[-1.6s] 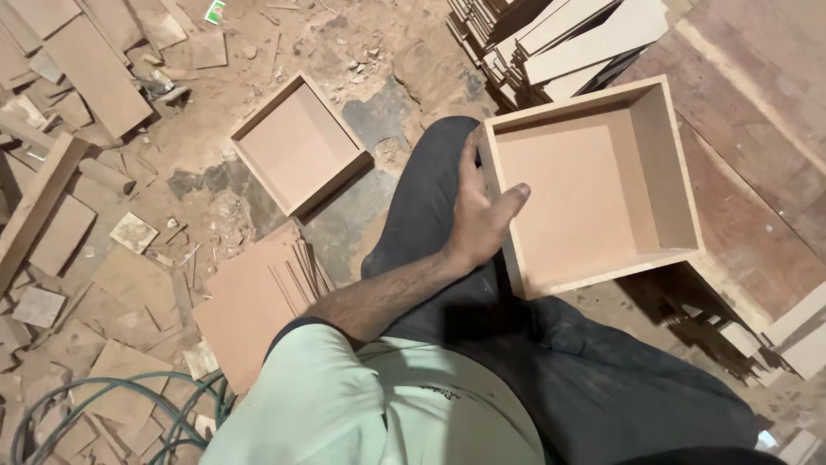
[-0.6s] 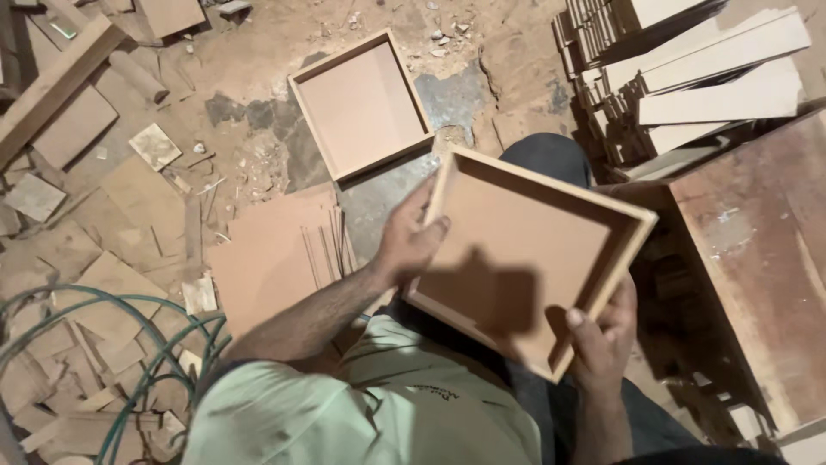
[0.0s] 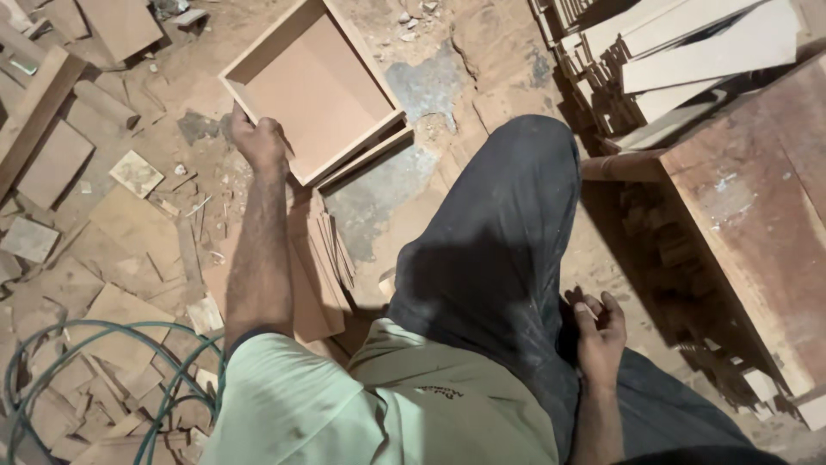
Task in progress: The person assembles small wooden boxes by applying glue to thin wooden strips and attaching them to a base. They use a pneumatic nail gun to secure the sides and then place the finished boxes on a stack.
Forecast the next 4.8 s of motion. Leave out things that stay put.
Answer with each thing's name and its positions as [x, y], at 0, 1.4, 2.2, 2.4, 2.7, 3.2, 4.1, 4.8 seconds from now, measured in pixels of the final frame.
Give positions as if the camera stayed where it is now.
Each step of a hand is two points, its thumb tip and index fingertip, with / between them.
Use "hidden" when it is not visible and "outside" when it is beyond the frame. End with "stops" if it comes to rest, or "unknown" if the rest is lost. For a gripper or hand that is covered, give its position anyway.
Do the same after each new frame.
open wooden box: [312, 88] [341, 106] stops
short grooved wooden strip: hidden outside [742, 30] [769, 212] [724, 220] [722, 206] [677, 315] [641, 345]
short grooved wooden strip: hidden hidden hidden hidden hidden [633, 324] outside [650, 350]
left hand: [272, 113]/[252, 73] outside [632, 115]/[689, 99] [678, 232]/[718, 240] [662, 236]/[691, 245] [660, 258]/[667, 257] [669, 275]/[669, 263] [630, 327]/[657, 344]
right hand: [580, 306]/[601, 291] [584, 295]/[608, 278] [709, 273]/[696, 269] [738, 262]/[725, 255] [752, 268]/[733, 252] [591, 352]/[591, 348] outside [599, 372]/[653, 360]

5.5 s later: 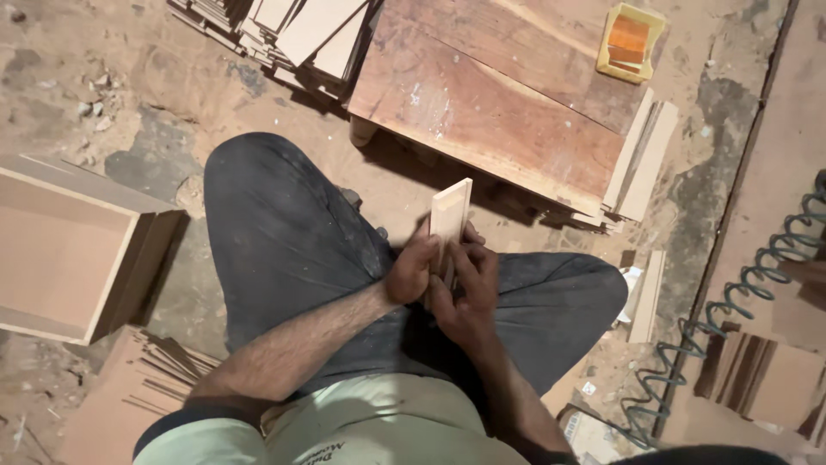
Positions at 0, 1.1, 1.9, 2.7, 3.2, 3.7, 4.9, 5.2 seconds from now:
short grooved wooden strip: [441, 235] [443, 239] [399, 261] [394, 265] [395, 257] [430, 226] [451, 274] [453, 278]
short grooved wooden strip: [453, 230] [454, 236] [416, 260] [412, 266] [414, 258] [438, 225] [462, 262] [464, 267]
flat glue spreader: hidden hidden hidden [605, 302] [609, 303] [630, 306] [532, 297] [521, 295]
left hand: [432, 236]/[462, 217] [435, 230]/[469, 228] [409, 246]/[431, 251] [406, 241]/[425, 239] [408, 236]/[426, 229] [436, 254]/[450, 219] [449, 294]/[481, 238] [447, 299]/[483, 241]
right hand: [435, 278]/[451, 243] [435, 278]/[449, 239] [531, 296]/[551, 278] [610, 314]/[609, 308] [612, 312]/[615, 307] [619, 326]/[623, 315] [564, 339]/[546, 307] [561, 345]/[538, 304]

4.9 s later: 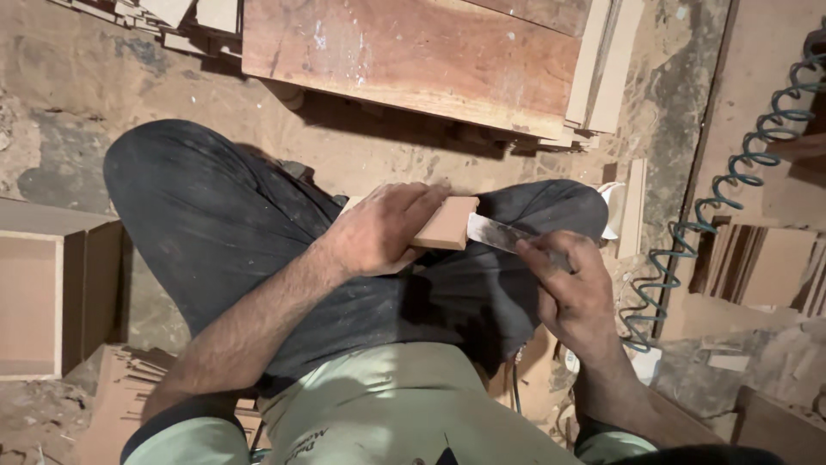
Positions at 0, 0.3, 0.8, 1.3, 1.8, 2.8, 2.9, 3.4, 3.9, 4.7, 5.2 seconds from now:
short grooved wooden strip: [419, 229] [422, 233] [428, 215] [425, 216] [398, 217] [400, 209] [403, 207] [419, 211] [429, 208] [290, 59] [299, 77]
short grooved wooden strip: [429, 213] [431, 219] [437, 204] [434, 205] [423, 220] [425, 212] [427, 209] [431, 203] [439, 200] [303, 35] [309, 53]
flat glue spreader: [506, 238] [494, 238] [493, 211] [479, 222] [614, 224] [592, 227] [599, 228] [472, 219] [473, 210] [445, 165] [353, 174]
left hand: [422, 250]/[443, 184] [421, 256]/[446, 187] [411, 239]/[435, 186] [409, 234]/[434, 184] [402, 237]/[416, 191] [404, 230]/[417, 187] [407, 231]/[421, 184] [419, 230]/[430, 178] [404, 235]/[431, 175] outside [215, 30]/[269, 14]
right hand: [546, 275]/[521, 246] [544, 281]/[512, 245] [525, 250]/[517, 214] [504, 259]/[498, 237] [626, 238]/[631, 229] [588, 242]/[585, 236] [597, 241]/[596, 235] [492, 248]/[489, 228] [491, 240]/[485, 214] [445, 192]/[439, 157] [366, 205]/[370, 187]

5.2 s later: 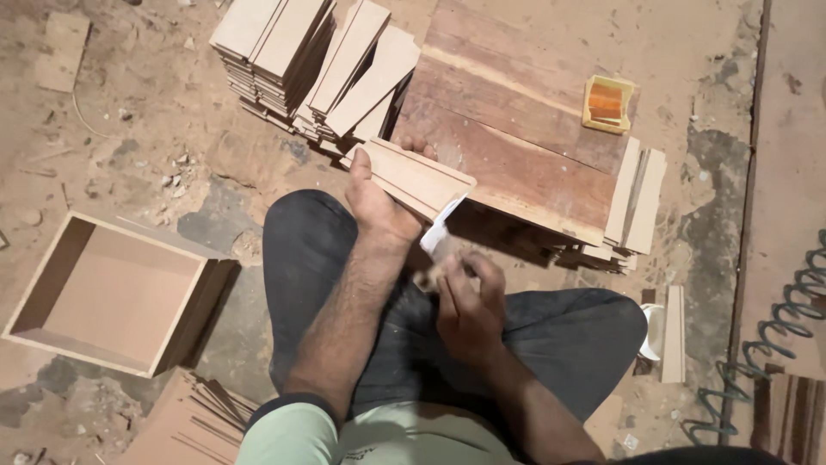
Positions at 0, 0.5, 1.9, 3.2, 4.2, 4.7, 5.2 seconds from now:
short grooved wooden strip: [407, 182] [413, 186] [455, 202] [488, 175] hidden hidden [508, 185]
short grooved wooden strip: [418, 168] [426, 171] [475, 191] [531, 134] stops
flat glue spreader: [440, 249] [479, 231] [642, 333] hidden hidden hidden hidden
thin square brown base panel: [161, 433] [161, 433] [161, 433] [161, 433] outside outside [155, 464]
left hand: [360, 148]/[400, 142] [369, 151]/[414, 146] [424, 184]/[431, 191] [460, 204]/[449, 213] [209, 444]/[191, 445] [178, 448]/[170, 449] [112, 419]/[108, 424]
right hand: [444, 275]/[452, 260] [479, 257]/[484, 241] [651, 340]/[652, 333] [515, 222]/[524, 188] unknown

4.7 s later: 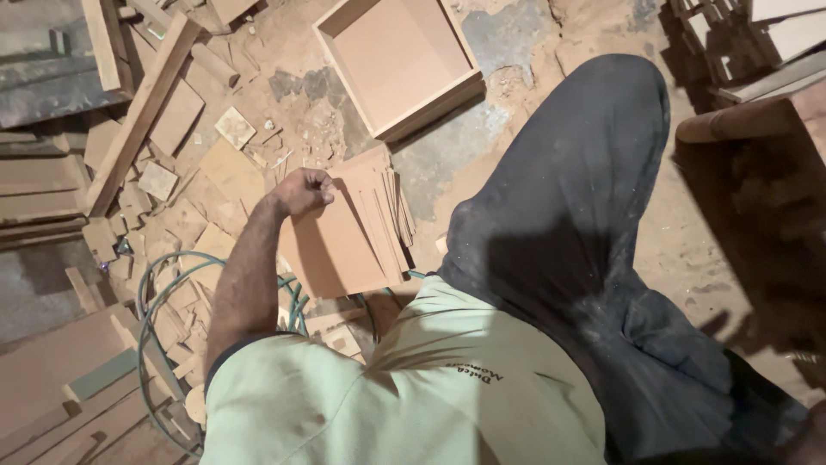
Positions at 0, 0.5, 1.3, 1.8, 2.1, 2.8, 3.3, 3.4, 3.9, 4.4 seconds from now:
thin square brown base panel: [329, 239] [330, 198] [503, 205] outside outside outside outside outside outside outside
left hand: [340, 198]/[336, 194] [323, 144]/[319, 145] [435, 93]/[439, 84] [796, 274]/[812, 262] [769, 296]/[782, 287] outside outside outside outside outside

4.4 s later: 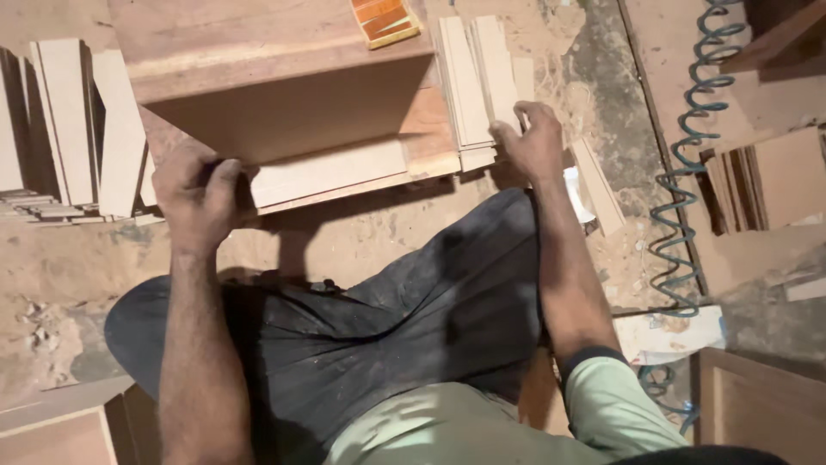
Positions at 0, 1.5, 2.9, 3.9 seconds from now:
thin square brown base panel: [297, 110] [346, 92] [339, 103] [316, 101]
long grooved wooden strip: [497, 78] [511, 96] [439, 103] [393, 91]
left hand: [230, 161]/[230, 158] [257, 151]/[252, 151] [274, 98]/[284, 68] [243, 99]/[262, 42]
right hand: [498, 124]/[521, 107] [452, 155]/[452, 105] [436, 159]/[436, 91] [398, 134]/[389, 88]

